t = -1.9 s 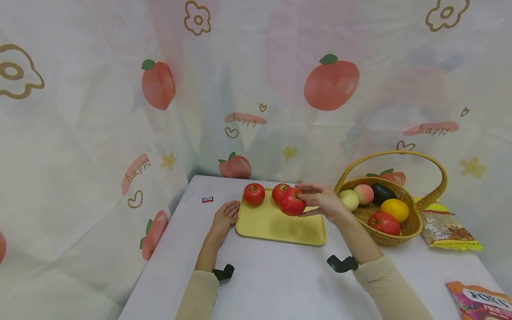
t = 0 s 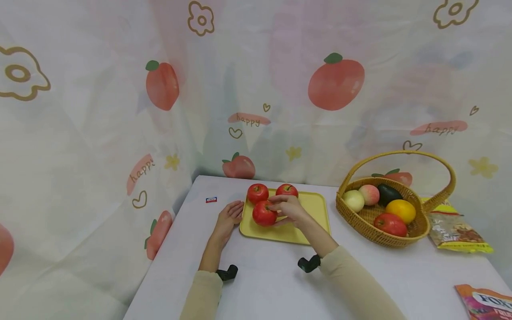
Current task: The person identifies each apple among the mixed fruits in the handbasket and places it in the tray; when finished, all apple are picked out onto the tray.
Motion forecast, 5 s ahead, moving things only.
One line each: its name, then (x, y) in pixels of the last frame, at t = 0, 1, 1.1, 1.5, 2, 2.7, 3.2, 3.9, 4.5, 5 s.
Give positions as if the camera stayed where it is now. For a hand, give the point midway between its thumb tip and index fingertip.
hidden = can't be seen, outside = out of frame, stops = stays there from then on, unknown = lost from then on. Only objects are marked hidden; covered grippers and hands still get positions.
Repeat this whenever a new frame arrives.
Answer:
red apple: (265, 213) (257, 216) stops
right hand: (278, 203) (270, 205) (270, 205) (273, 204) (285, 199) (325, 191) (357, 189) (388, 193) (402, 196) (405, 201)

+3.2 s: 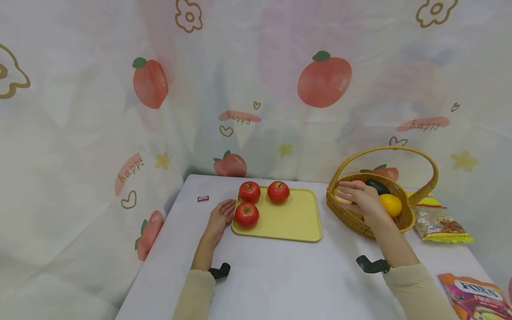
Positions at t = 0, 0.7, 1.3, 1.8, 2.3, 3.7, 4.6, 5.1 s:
red apple: (378, 220) (378, 220) (378, 220) (378, 220) (378, 220) (378, 219) (372, 206) (365, 202)
right hand: (346, 185) (376, 188) (389, 190) (392, 196) (383, 199) (380, 205) (379, 192) (378, 188)

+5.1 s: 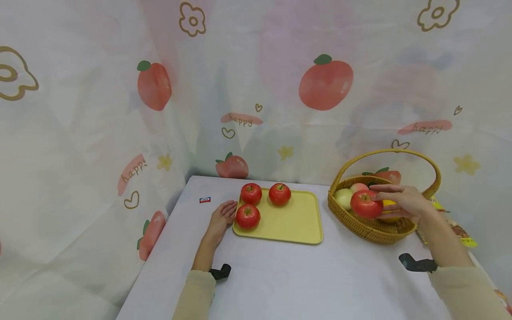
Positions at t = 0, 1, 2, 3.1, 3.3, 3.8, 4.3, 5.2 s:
red apple: (366, 204) (347, 202) (321, 205) (299, 207) (295, 207) (288, 210) (284, 213) (280, 216)
right hand: (379, 191) (363, 191) (338, 194) (316, 197) (312, 197) (303, 200) (300, 202) (294, 204)

